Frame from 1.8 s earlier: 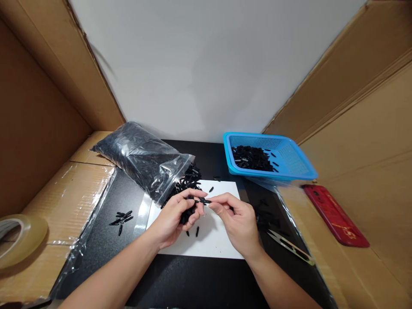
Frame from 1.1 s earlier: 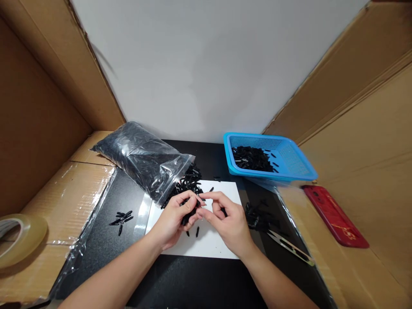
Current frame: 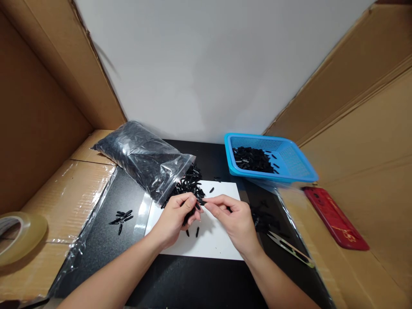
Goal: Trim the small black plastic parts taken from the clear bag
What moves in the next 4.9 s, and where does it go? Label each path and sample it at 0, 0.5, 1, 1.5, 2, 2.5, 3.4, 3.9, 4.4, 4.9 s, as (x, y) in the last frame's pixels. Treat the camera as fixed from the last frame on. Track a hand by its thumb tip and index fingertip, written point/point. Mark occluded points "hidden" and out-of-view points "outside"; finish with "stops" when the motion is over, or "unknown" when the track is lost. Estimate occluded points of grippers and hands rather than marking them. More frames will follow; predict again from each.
small bunch of black plastic parts: (228, 209) (231, 211) (226, 207) (226, 211) (229, 210) (229, 207) (230, 210) (230, 210) (225, 209) (232, 216)
left hand: (202, 193)/(198, 212) (198, 189)/(197, 209) (199, 190)/(200, 211) (197, 190)/(199, 209) (200, 194)/(202, 193) (203, 194)/(197, 206) (197, 194)/(205, 197) (203, 198)/(197, 202) (205, 198)/(197, 202) (206, 205)/(201, 201)
right hand: (205, 204)/(201, 202) (208, 205)/(204, 201) (224, 193)/(222, 203) (205, 205)/(200, 204) (209, 202)/(205, 207) (224, 193)/(222, 203) (211, 201)/(208, 207) (212, 199)/(214, 211) (206, 203)/(209, 204) (210, 205)/(206, 206)

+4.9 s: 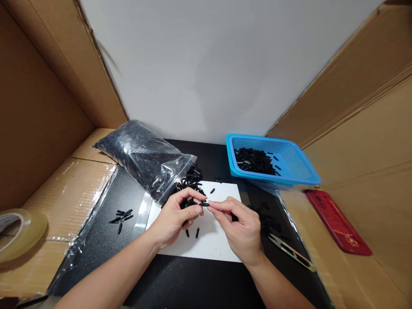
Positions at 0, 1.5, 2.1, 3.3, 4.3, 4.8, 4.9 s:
small bunch of black plastic parts: (234, 217) (230, 214) (231, 213) (225, 216) stops
left hand: (207, 205)/(202, 201) (203, 197)/(196, 209) (204, 199)/(200, 208) (206, 206)/(203, 217) (206, 202)/(201, 212) (204, 208)/(202, 219) (203, 209)/(201, 222)

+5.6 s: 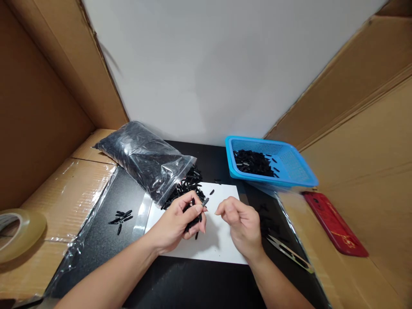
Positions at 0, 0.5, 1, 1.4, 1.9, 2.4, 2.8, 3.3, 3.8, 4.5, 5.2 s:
handful of black plastic parts: (192, 220) (193, 220) (191, 216) (188, 213) (185, 207) (184, 205) (187, 212) (189, 216) (189, 217) (192, 225) (191, 224)
small bunch of black plastic parts: (229, 212) (231, 210) (230, 214) (230, 208) (228, 212) (219, 217) (228, 218) (231, 217) (228, 215) (225, 212) (225, 216)
small black plastic part: hidden hidden hidden hidden hidden hidden (202, 205) (205, 207) (213, 207) hidden hidden
left hand: (206, 202)/(196, 211) (208, 204)/(204, 214) (207, 202)/(204, 206) (205, 197)/(196, 208) (203, 199)/(198, 207) (200, 196)/(195, 204) (197, 194)/(191, 195) (200, 198)/(198, 206) (206, 203)/(201, 212) (206, 204)/(201, 226) (206, 200)/(198, 224)
right hand: (221, 202)/(216, 215) (213, 200)/(207, 204) (211, 203)/(211, 212) (215, 196)/(212, 196) (211, 201)/(210, 205) (199, 210)/(200, 207) (207, 208)/(204, 208) (208, 207)/(207, 210) (217, 201)/(219, 213) (208, 205)/(204, 207) (208, 210)/(205, 208)

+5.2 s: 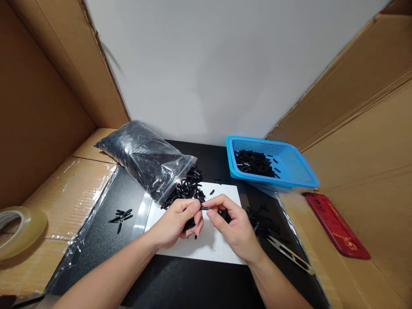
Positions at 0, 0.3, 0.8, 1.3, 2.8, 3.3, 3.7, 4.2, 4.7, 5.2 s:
handful of black plastic parts: (190, 223) (187, 215) (189, 215) (191, 219) (186, 211) (187, 215) (188, 215) (188, 212) (187, 217) (189, 219)
left hand: (205, 200)/(197, 224) (200, 198)/(199, 212) (207, 203)/(208, 205) (205, 204)/(210, 192) (206, 206)/(202, 207) (203, 198)/(204, 204) (195, 190)/(206, 190) (198, 198)/(208, 197) (203, 197)/(197, 210) (204, 197)/(201, 212)
right hand: (207, 209)/(204, 207) (210, 203)/(209, 208) (220, 196)/(220, 210) (204, 205)/(199, 207) (209, 206)/(206, 205) (217, 200)/(215, 202) (200, 206)/(195, 205) (204, 208)/(198, 209) (209, 203)/(205, 201) (208, 203)/(208, 214)

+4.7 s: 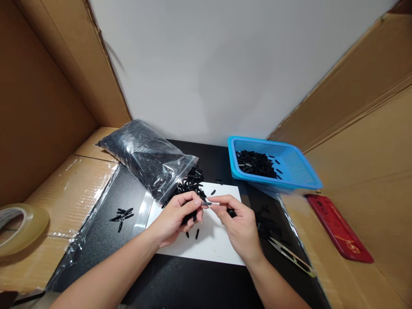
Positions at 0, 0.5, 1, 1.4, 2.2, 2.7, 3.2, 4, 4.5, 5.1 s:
small bunch of black plastic parts: (230, 213) (230, 215) (227, 217) (219, 218) (232, 213) (232, 213) (230, 213) (228, 213) stops
small black plastic part: (207, 203) (206, 205) (217, 206) hidden hidden hidden hidden hidden hidden hidden
left hand: (205, 197)/(198, 210) (206, 196)/(202, 212) (203, 194)/(209, 205) (198, 196)/(207, 192) (206, 199)/(199, 210) (207, 201)/(203, 209) (207, 202)/(202, 212) (208, 206)/(210, 211) (206, 208)/(207, 217) (205, 206)/(202, 212)
right hand: (210, 203)/(207, 201) (210, 203)/(209, 214) (219, 199)/(220, 209) (199, 210)/(194, 210) (211, 203)/(206, 200) (213, 203)/(210, 208) (213, 201)/(217, 214) (210, 201)/(215, 215) (209, 201)/(214, 216) (212, 199)/(219, 217)

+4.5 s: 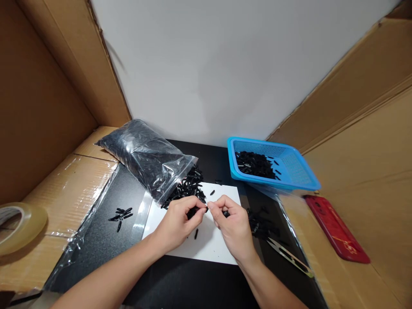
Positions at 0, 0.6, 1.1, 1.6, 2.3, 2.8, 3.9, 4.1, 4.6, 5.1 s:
handful of black plastic parts: (192, 212) (188, 210) (186, 209) (184, 202) (185, 206) (185, 206) (188, 216) (188, 216) (185, 205) (186, 205)
small bunch of black plastic parts: (225, 213) (225, 212) (213, 222) (217, 220) (230, 217) (231, 217) hidden hidden (228, 220) (220, 224)
left hand: (205, 208)/(206, 217) (204, 206)/(201, 212) (193, 190)/(194, 203) (202, 196)/(195, 200) (202, 199)/(201, 202) (203, 199)/(200, 208) (204, 197)/(201, 213) (203, 197)/(200, 212) (202, 199)/(199, 206) (200, 200)/(198, 210)
right hand: (208, 201)/(213, 216) (211, 199)/(218, 217) (193, 215)/(192, 211) (199, 210)/(197, 210) (212, 204)/(210, 204) (212, 205)/(210, 205) (211, 200)/(217, 214) (211, 199)/(217, 213) (210, 206)/(205, 205) (207, 208)/(199, 210)

